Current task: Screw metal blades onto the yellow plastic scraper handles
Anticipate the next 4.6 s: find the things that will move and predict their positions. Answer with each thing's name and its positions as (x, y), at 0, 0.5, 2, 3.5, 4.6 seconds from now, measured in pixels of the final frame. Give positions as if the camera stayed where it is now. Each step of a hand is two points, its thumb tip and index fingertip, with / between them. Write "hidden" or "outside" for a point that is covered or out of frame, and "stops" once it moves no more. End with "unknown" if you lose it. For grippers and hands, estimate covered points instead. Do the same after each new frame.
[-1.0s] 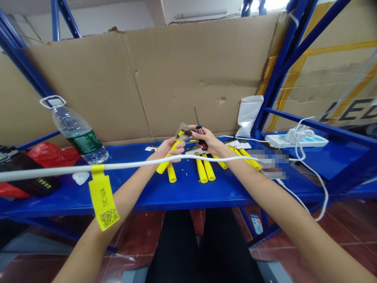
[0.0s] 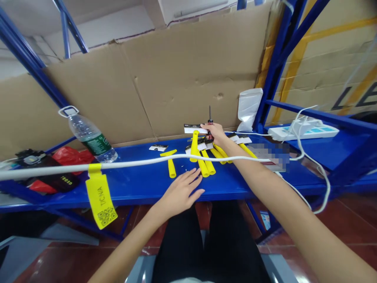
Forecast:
red and black screwdriver: (210, 126) (207, 127) (202, 128) (201, 122) (181, 137)
yellow scraper with card sleeve: (195, 142) (196, 149) (193, 167) stops
yellow plastic scraper handle: (171, 165) (171, 165) (171, 165) (156, 154) (157, 162)
metal scraper blade: hidden hidden hidden (190, 123) (172, 140)
left hand: (203, 191)/(205, 178) (206, 169)/(204, 156) (182, 163)/(179, 158) (165, 139)/(167, 141) (175, 146)/(176, 150)
right hand: (201, 123)/(203, 126) (194, 128)/(202, 129) (199, 132)/(203, 134) (188, 122)/(191, 127) (170, 141)/(179, 144)

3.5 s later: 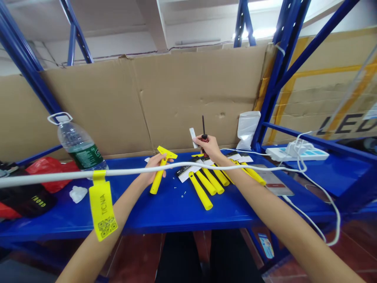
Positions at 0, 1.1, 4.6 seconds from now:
red and black screwdriver: (204, 138) (186, 153) hidden
yellow plastic scraper handle: (160, 171) (160, 182) (161, 166)
metal scraper blade: (193, 138) (176, 156) (162, 147)
left hand: (168, 154)/(169, 156) (178, 162)/(179, 167) (165, 148)/(166, 152)
right hand: (192, 137)/(194, 142) (175, 157)/(182, 160) outside

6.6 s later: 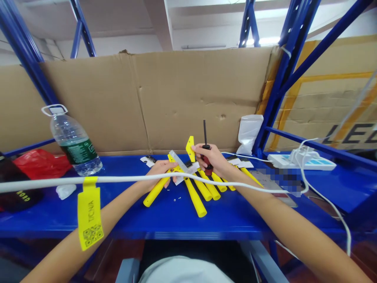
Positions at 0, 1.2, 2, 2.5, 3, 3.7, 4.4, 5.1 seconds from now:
red and black screwdriver: (206, 149) (194, 160) (194, 158) (194, 159) (194, 159) (186, 169) (191, 174) (187, 165)
yellow plastic scraper handle: (160, 185) (165, 188) (162, 188) (162, 189) (163, 188) (152, 156) (157, 164) (160, 168)
metal scraper blade: (178, 161) (182, 163) (182, 163) (180, 162) (180, 163) (145, 133) (160, 144) (166, 148)
small yellow clamp plate: (190, 149) (180, 166) (179, 166) (179, 166) (178, 166) (144, 138) (159, 147) (164, 152)
left hand: (181, 163)/(179, 172) (186, 167)/(184, 177) (184, 171)/(182, 175) (184, 172)/(182, 176) (183, 169)/(182, 175) (152, 138)/(154, 139) (164, 148)/(164, 149) (169, 153)/(170, 155)
right hand: (189, 148)/(200, 155) (178, 164)/(184, 164) (179, 165)/(184, 165) (179, 165)/(183, 165) (179, 161)/(183, 162) (184, 176)/(179, 168) (180, 180)/(189, 179) (184, 178)/(189, 169)

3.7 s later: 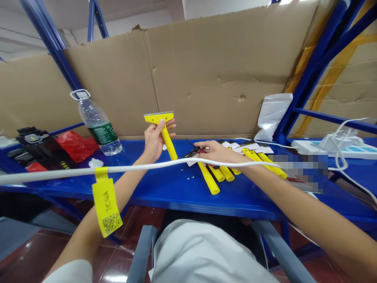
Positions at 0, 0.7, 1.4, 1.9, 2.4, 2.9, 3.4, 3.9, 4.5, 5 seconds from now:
red and black screwdriver: (199, 150) (204, 154) (201, 145) (197, 141) (202, 145) (207, 148) (208, 151) (208, 151) (211, 145) (211, 145)
yellow plastic scraper handle: (166, 137) (170, 146) (173, 149) (174, 151) (173, 153) (172, 160) (172, 163) stops
metal scraper blade: (159, 113) (173, 126) (179, 131) (181, 132) (183, 134) (191, 150) (192, 155) stops
small yellow clamp plate: (159, 118) (172, 129) (178, 134) (180, 135) (182, 137) (188, 152) (189, 156) stops
left hand: (166, 118)/(168, 120) (177, 130)/(178, 132) (182, 136)/(183, 137) (183, 137)/(183, 140) (186, 140)/(186, 143) (192, 156)/(187, 161) (192, 161)/(186, 164) (193, 163)/(187, 164) (191, 165)/(186, 168) (190, 164)/(186, 169)
right hand: (197, 157)/(192, 149) (193, 160)/(202, 159) (198, 157)/(203, 150) (203, 147)/(204, 141) (206, 143)/(211, 137) (205, 141)/(212, 136) (203, 146)/(210, 139) (203, 146)/(210, 139) (210, 137)/(219, 133) (210, 137)/(219, 133)

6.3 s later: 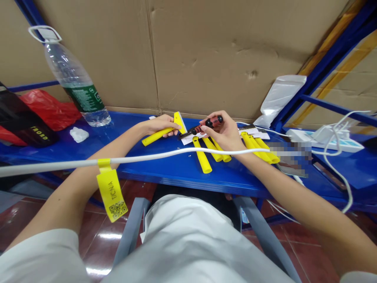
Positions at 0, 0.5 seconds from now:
red and black screwdriver: (201, 127) (209, 120)
right hand: (200, 128)/(208, 119) (211, 116)/(220, 110)

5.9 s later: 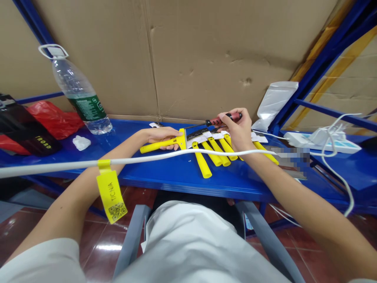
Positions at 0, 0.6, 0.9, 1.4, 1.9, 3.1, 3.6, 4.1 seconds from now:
red and black screwdriver: (214, 122) (213, 116) (220, 119) (217, 126) (217, 125) (228, 119) (229, 117) (219, 114)
yellow plastic scraper handle: (164, 144) (170, 140) (181, 133) (182, 135) (182, 137) (195, 129) (194, 127) (167, 125)
metal scraper blade: (186, 138) (189, 129) (204, 127) (202, 128) (204, 132) hidden hidden (187, 108)
small yellow clamp plate: (183, 139) (186, 130) (201, 127) (198, 129) (200, 133) (209, 125) (208, 122) (184, 113)
left hand: (185, 133)/(179, 145) (186, 125)/(187, 136) (204, 121)/(198, 135) (198, 123)/(197, 134) (205, 128)/(198, 138) (201, 137)/(210, 133) (198, 133)/(208, 132) (179, 119)/(176, 110)
right hand: (217, 115)/(231, 114) (220, 113)/(220, 113) (209, 109)/(216, 120) (200, 125)/(208, 130) (198, 131)/(213, 133) (207, 124)/(221, 126) (208, 118)/(222, 124) (211, 114)/(220, 119)

